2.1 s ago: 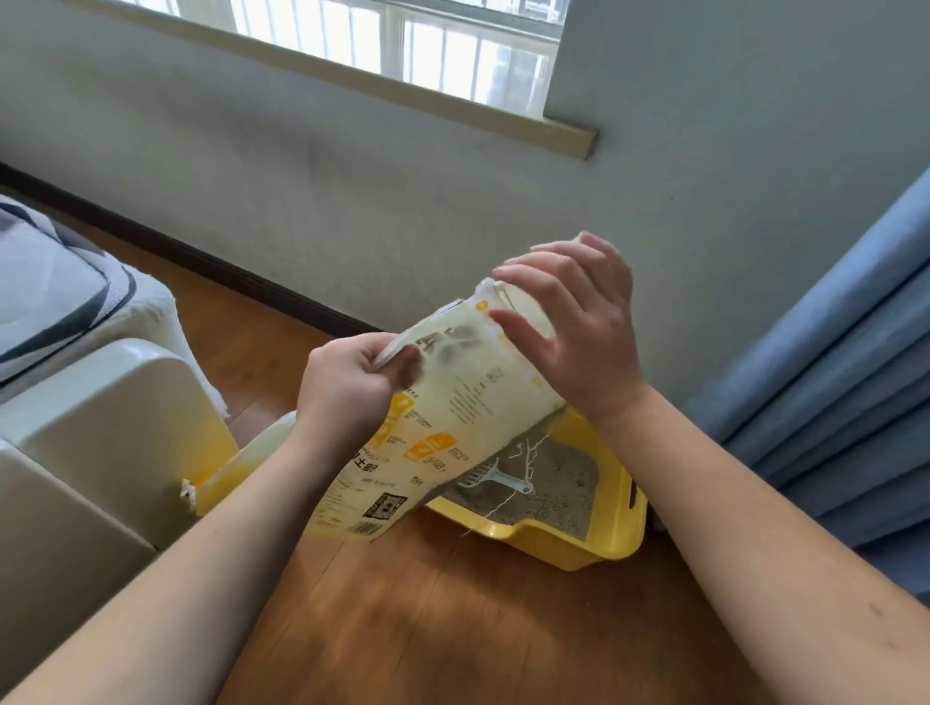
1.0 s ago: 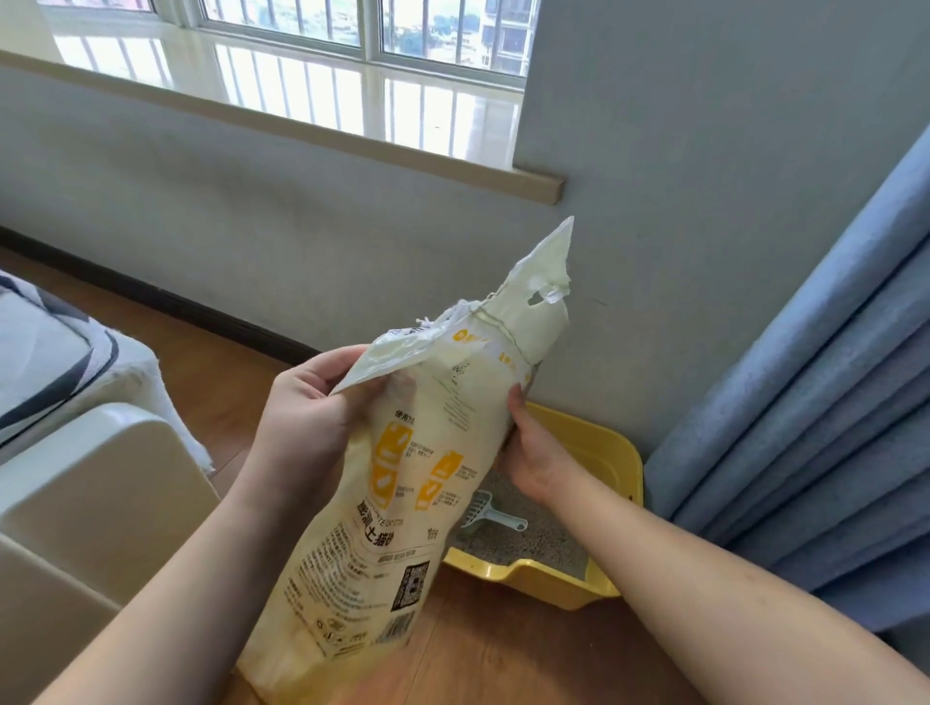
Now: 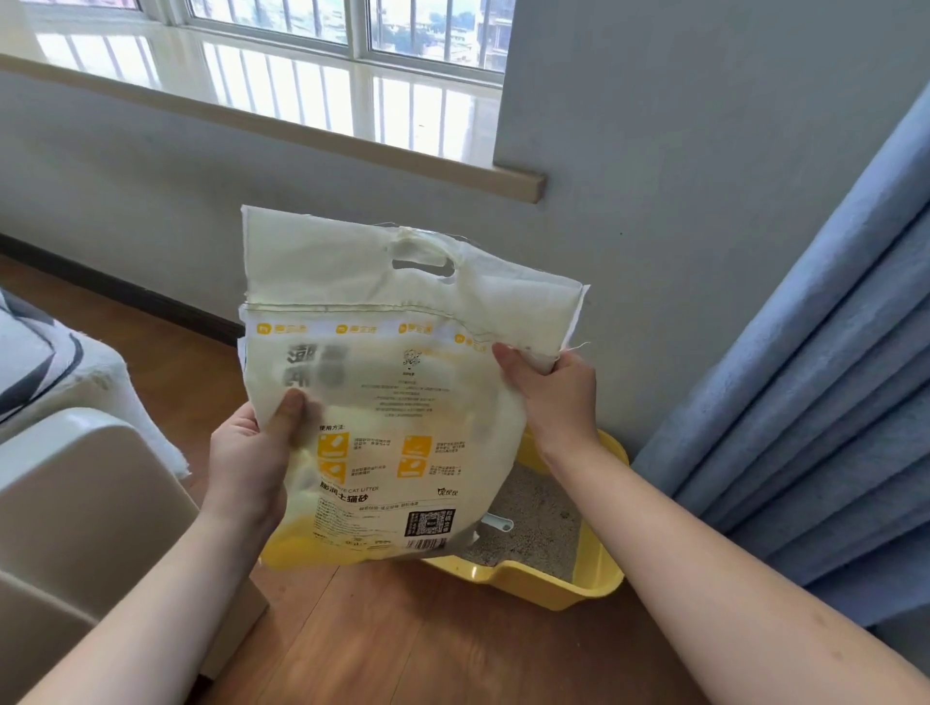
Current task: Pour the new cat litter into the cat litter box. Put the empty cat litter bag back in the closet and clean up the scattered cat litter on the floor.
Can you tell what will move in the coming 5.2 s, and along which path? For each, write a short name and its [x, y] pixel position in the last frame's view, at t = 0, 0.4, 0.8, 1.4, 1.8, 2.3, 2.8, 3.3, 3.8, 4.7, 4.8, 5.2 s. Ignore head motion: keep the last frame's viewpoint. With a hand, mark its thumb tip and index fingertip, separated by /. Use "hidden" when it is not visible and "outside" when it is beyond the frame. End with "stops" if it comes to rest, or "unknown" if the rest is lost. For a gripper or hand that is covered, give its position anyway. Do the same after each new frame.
white and yellow cat litter bag: [398, 395] [402, 364] [363, 31] hidden hidden hidden hidden hidden hidden hidden hidden hidden
left hand: [301, 394]/[306, 392] [293, 374]/[302, 397] outside unknown
right hand: [497, 350]/[507, 353] [507, 323]/[517, 313] outside unknown

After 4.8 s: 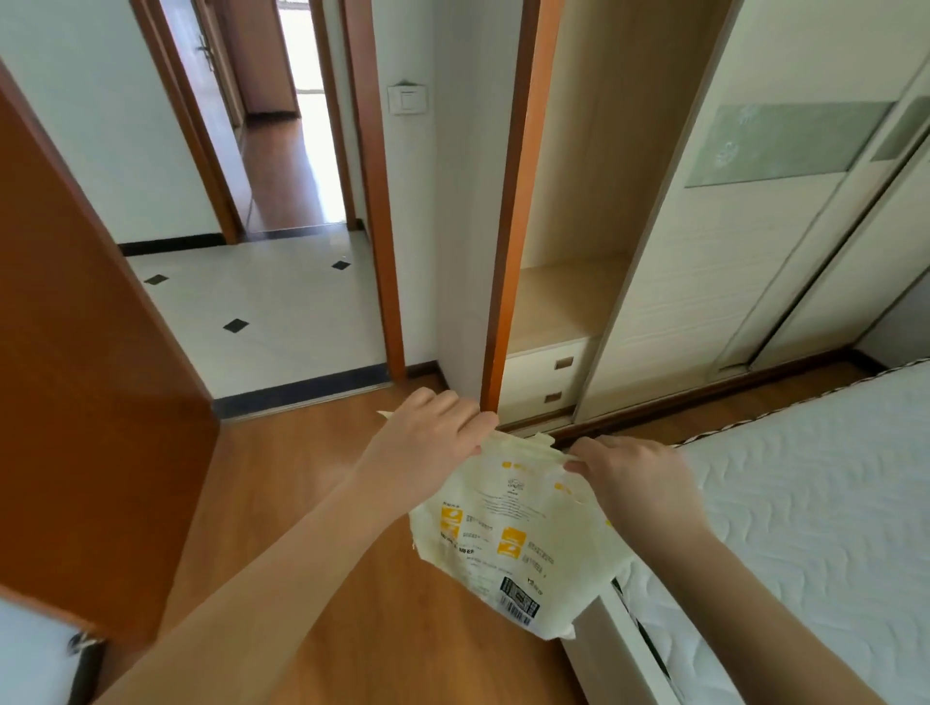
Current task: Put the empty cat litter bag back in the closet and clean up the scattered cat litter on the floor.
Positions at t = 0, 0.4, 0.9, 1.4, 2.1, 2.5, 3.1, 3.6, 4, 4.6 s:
white and yellow cat litter bag: [511, 523] [516, 392] [584, 288] [613, 256] [602, 231] [594, 205] [578, 215] [584, 219] [577, 219] [577, 219]
left hand: [470, 449]/[482, 424] [479, 353]/[493, 346] [563, 269]/[567, 268] [580, 245]/[591, 242] [583, 213]/[591, 212] [568, 187]/[577, 185] [555, 206]/[560, 204] [561, 209]/[566, 200] [582, 228]/[574, 226] [624, 240]/[619, 230]
right hand: [577, 478]/[593, 483] [572, 391]/[573, 387] [625, 303]/[625, 300] [638, 274]/[638, 275] [614, 230]/[610, 234] [612, 201]/[603, 203] [594, 226]/[587, 222] [601, 224]/[600, 217] [609, 236]/[611, 235] [653, 258]/[660, 253]

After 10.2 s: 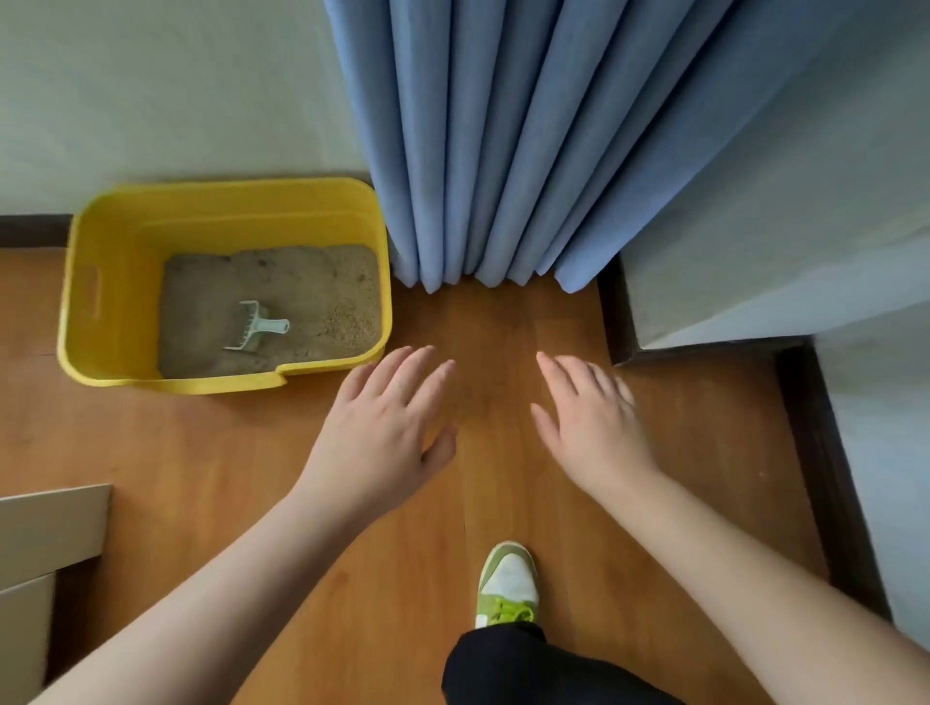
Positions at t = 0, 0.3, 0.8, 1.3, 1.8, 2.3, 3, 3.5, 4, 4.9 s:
left hand: [452, 426]/[443, 368] [463, 420]/[462, 381] [427, 364]/[433, 352] [384, 366]/[414, 363] [382, 377]/[414, 375] [384, 372]/[423, 374] [393, 385]/[426, 384] [392, 377]/[419, 375] [375, 382]/[408, 376] [373, 383]/[404, 381]
right hand: [537, 404]/[546, 354] [529, 369]/[538, 329] [481, 376]/[482, 350] [475, 370]/[475, 359] [428, 372]/[428, 371] [467, 339]/[463, 332] [483, 357]/[474, 355] [402, 390]/[400, 389] [443, 366]/[439, 348] [393, 380]/[393, 379]

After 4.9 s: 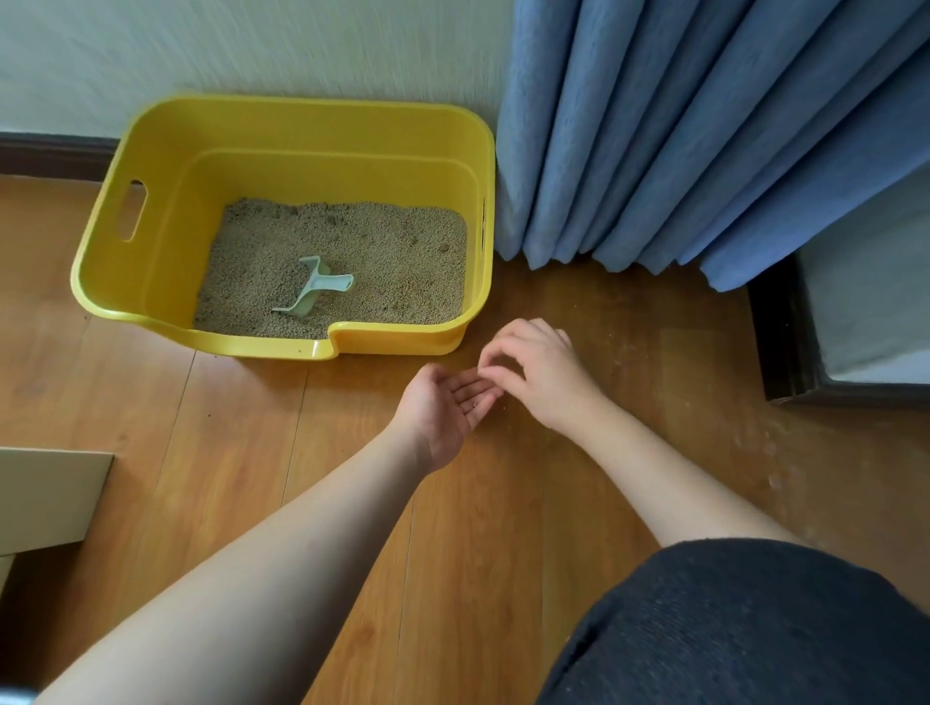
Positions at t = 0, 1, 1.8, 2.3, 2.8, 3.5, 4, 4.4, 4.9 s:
handful of cat litter granules: hidden hidden [441, 394] [440, 394] [435, 397] [416, 396] [412, 397] [405, 399] [395, 404]
left hand: [448, 371]/[490, 374] [427, 379]/[471, 380] [423, 375]/[467, 375] [425, 375]/[469, 373] [418, 376]/[461, 374] [397, 376]/[442, 372] [391, 377]/[436, 372] [384, 380]/[429, 375] [375, 385]/[419, 378]
right hand: [481, 366]/[479, 366] [511, 364]/[511, 364] [512, 364]/[509, 359] [513, 391]/[509, 389] [507, 394]/[506, 393] [482, 369]/[476, 363] [507, 352]/[501, 357] [489, 346]/[482, 351] [497, 347]/[483, 351]

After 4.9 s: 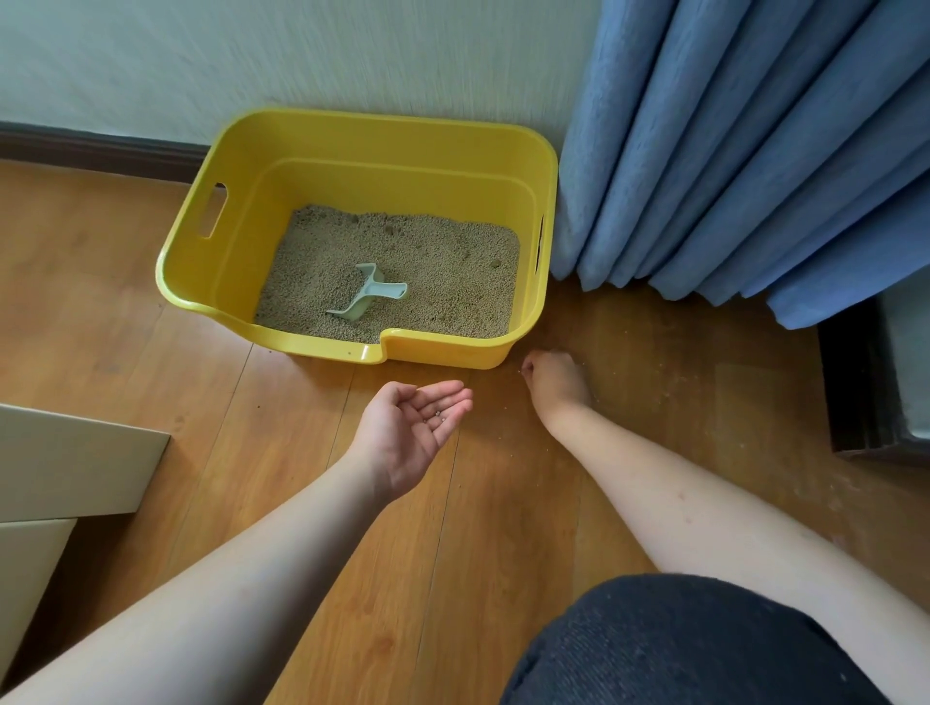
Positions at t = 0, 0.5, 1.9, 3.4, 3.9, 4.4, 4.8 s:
handful of cat litter granules: [437, 414] [443, 410] [460, 423] hidden hidden hidden hidden
left hand: [419, 393]/[463, 390] [427, 390]/[470, 387] [442, 406]/[485, 403] unknown

